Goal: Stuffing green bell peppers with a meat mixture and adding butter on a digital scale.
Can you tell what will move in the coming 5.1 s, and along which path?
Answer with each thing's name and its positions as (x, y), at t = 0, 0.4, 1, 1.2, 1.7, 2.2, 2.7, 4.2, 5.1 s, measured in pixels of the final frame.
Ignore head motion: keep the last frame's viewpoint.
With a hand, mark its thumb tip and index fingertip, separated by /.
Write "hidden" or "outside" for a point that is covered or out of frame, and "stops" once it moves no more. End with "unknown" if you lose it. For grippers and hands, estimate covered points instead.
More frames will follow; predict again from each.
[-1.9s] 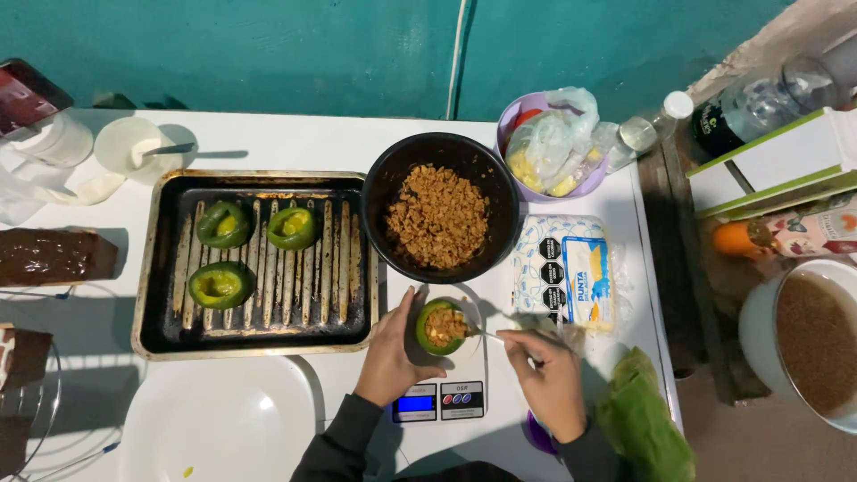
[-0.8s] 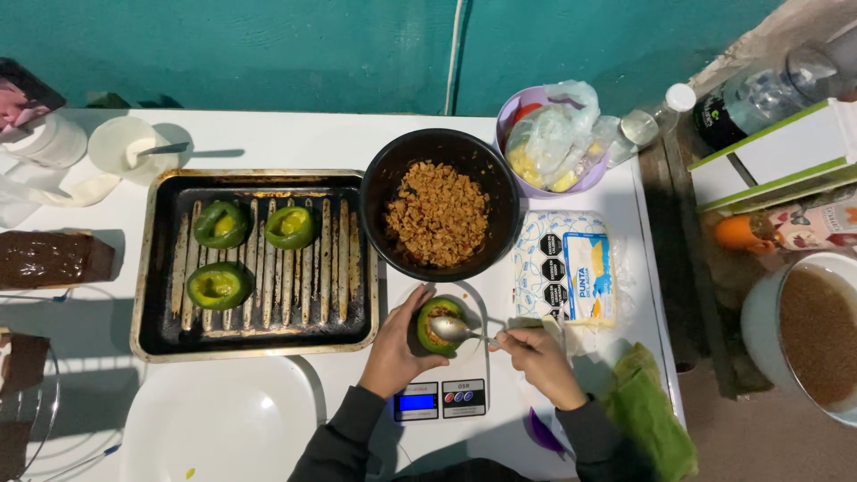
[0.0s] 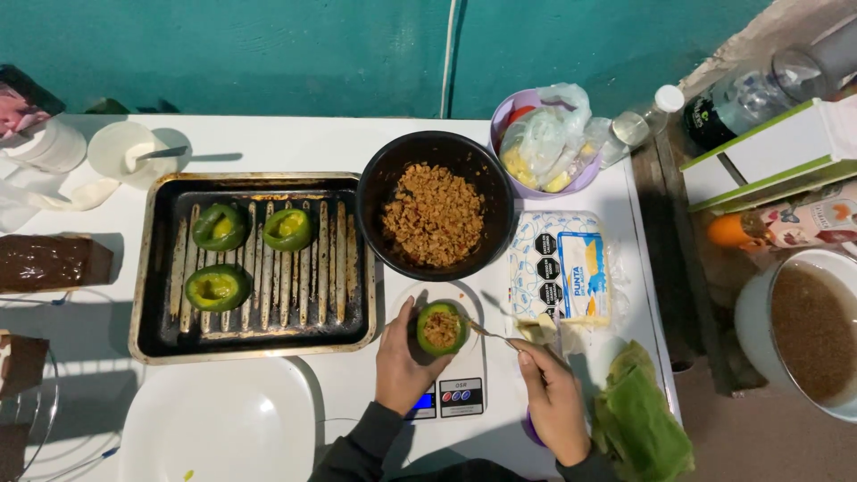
metal spoon: (495, 336) (483, 336) (467, 349) (466, 347) (473, 341) (470, 347) (470, 348) (468, 346) (472, 339)
right hand: (519, 355)/(513, 347) (505, 361)/(497, 340) (497, 387)/(481, 360) (496, 379)/(481, 353) (502, 374)/(485, 347) (497, 382)/(480, 350) (494, 382)/(479, 352) (484, 367)/(473, 346) (491, 356)/(483, 338)

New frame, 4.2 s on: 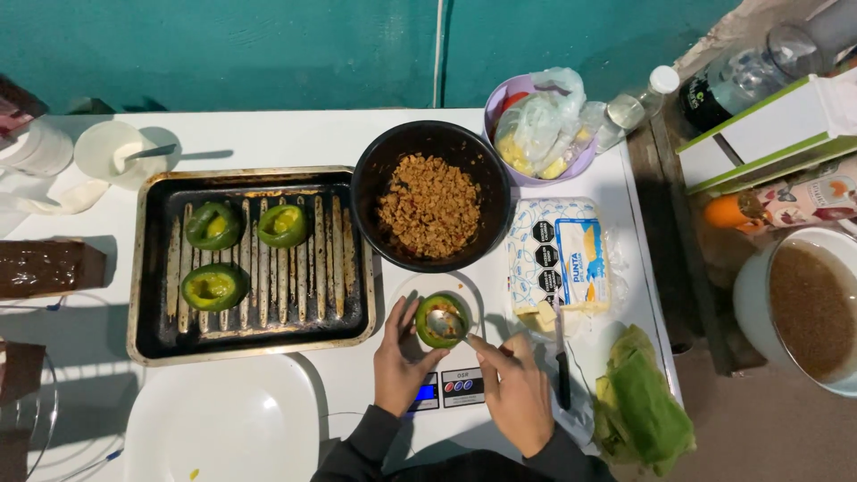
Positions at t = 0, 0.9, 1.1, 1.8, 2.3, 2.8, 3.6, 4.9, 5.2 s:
metal spoon: (466, 339) (469, 332) (469, 333) (466, 336) (471, 330) (453, 216) (417, 236) (439, 209) (461, 220)
left hand: (447, 352)/(403, 296) (447, 351)/(403, 296) (447, 351)/(403, 296) (440, 343)/(397, 282) (430, 350)/(393, 287) (417, 360)/(374, 305) (368, 339)/(343, 308) (358, 338)/(341, 309) (352, 340)/(337, 311)
right hand: (483, 359)/(470, 338) (489, 348)/(480, 331) (488, 350)/(479, 336) (485, 354)/(473, 333) (493, 344)/(484, 325) (477, 230)/(469, 216) (430, 236)/(424, 233) (446, 213)/(443, 209) (468, 222)/(466, 216)

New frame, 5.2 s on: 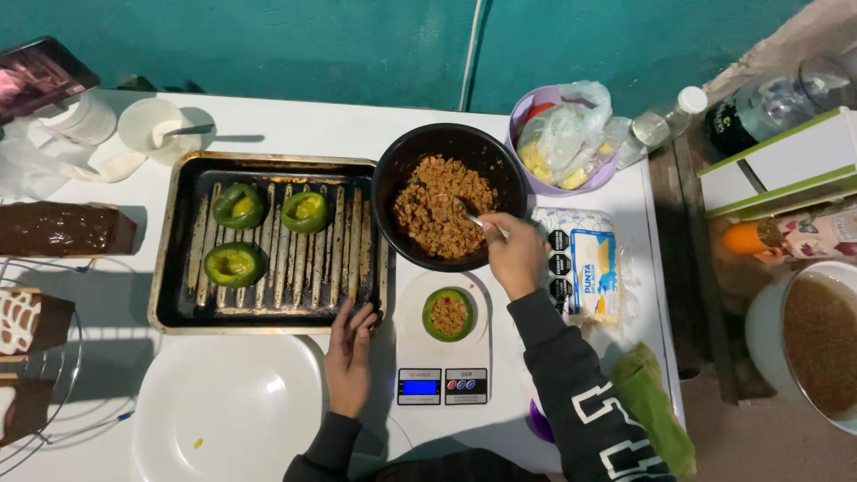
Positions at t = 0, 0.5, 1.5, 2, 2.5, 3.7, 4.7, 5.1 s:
metal spoon: (478, 222) (486, 302) (468, 337) (478, 335) (479, 336) (472, 342) (483, 339) (480, 342)
left hand: (362, 330)/(350, 300) (373, 332)/(353, 303) (440, 338)/(423, 294) (452, 357)/(422, 297) (452, 356)/(421, 296) (450, 351)/(426, 296) stops
right hand: (485, 225)/(483, 219) (501, 312)/(497, 302) (491, 379)/(477, 345) (503, 381)/(487, 343) (507, 381)/(489, 341) (501, 374)/(486, 351) (513, 374)/(492, 344) (513, 375)/(492, 345)

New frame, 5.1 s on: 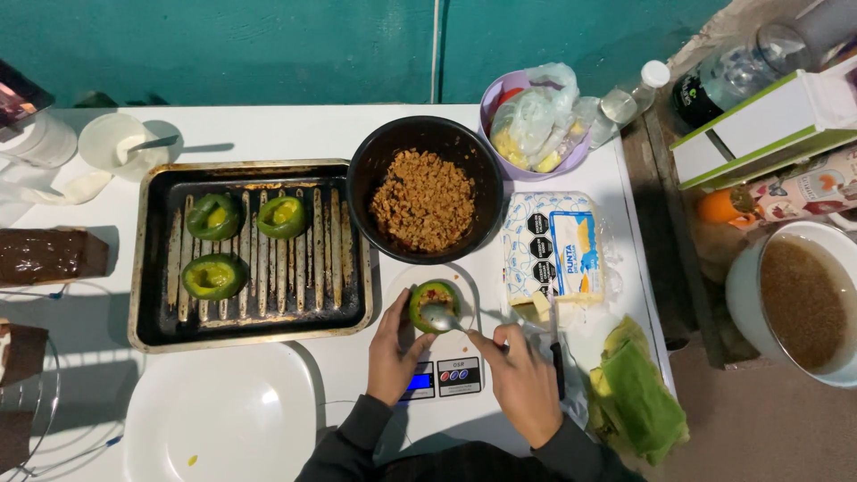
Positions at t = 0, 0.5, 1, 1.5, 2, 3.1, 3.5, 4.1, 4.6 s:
metal spoon: (463, 329) (466, 328) (466, 317) (464, 341) (445, 338) (475, 317) (473, 331) (471, 329) (461, 330)
right hand: (498, 358)/(475, 331) (500, 353)/(475, 326) (491, 348)/(478, 327) (471, 373)/(464, 349) (453, 363)/(449, 335) (491, 343)/(480, 321) (483, 347)/(479, 327) (487, 343)/(480, 325) (487, 346)/(468, 327)

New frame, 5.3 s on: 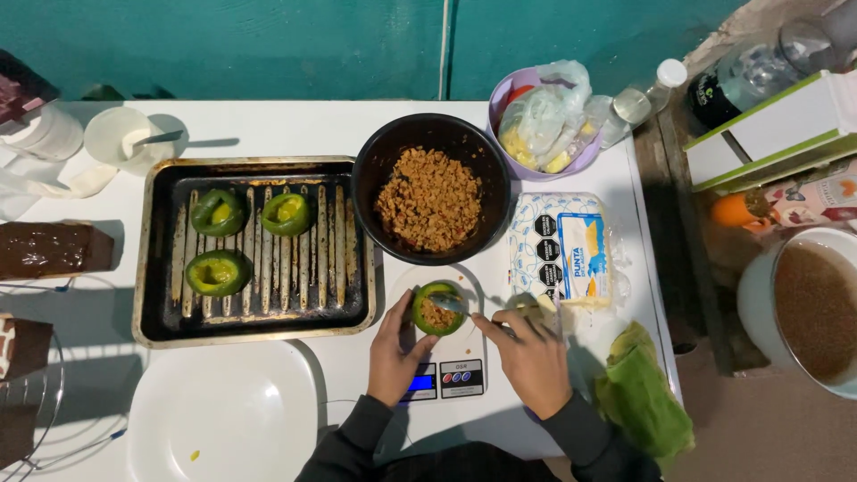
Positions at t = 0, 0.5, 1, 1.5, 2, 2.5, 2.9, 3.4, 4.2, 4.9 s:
metal spoon: (471, 315) (468, 318) (463, 315) (483, 233) (490, 223) stops
green pepper stuffed with meat: (438, 308) (438, 308) (438, 308) (438, 308) (438, 308) (432, 303) (427, 302) (301, 276) (284, 264) (284, 264)
left hand: (437, 340)/(408, 290) (437, 339)/(408, 290) (437, 341)/(409, 290) (391, 341)/(369, 302) (386, 341)/(369, 305) (421, 339)/(402, 280) (415, 334)/(398, 272) (300, 309)/(257, 255) (250, 223)/(244, 188) (272, 205)/(263, 201)
right hand: (508, 340)/(476, 317) (500, 336)/(478, 317) (496, 338)/(474, 316) (491, 228)/(492, 223) (499, 239)/(522, 214) (443, 340)/(453, 280) (429, 334)/(439, 275) (313, 303)/(308, 250) (305, 227)/(312, 191) (290, 211)/(309, 191)

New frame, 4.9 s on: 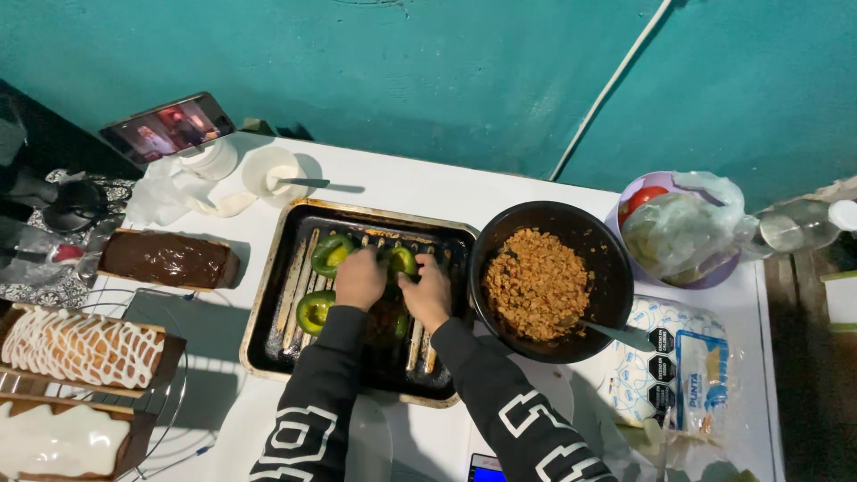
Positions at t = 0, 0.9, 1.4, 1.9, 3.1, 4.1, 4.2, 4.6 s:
hollow green pepper: (398, 264) (522, 413) (532, 407) stops
black-handled knife: (664, 449) (664, 449) (664, 449) (664, 449) outside outside outside outside
small piece of butter: hidden (656, 445) (656, 445) (656, 445) (659, 455) (534, 415) (532, 412) hidden
left hand: (380, 264)/(373, 258) (502, 412)/(491, 390) (517, 406)/(508, 389) (508, 416)/(495, 395) (657, 477)/(651, 462) (544, 427)/(535, 413) stops
right hand: (397, 274)/(418, 257) (531, 427)/(539, 394) (547, 419)/(551, 389) (590, 458)/(593, 427) outside outside outside outside

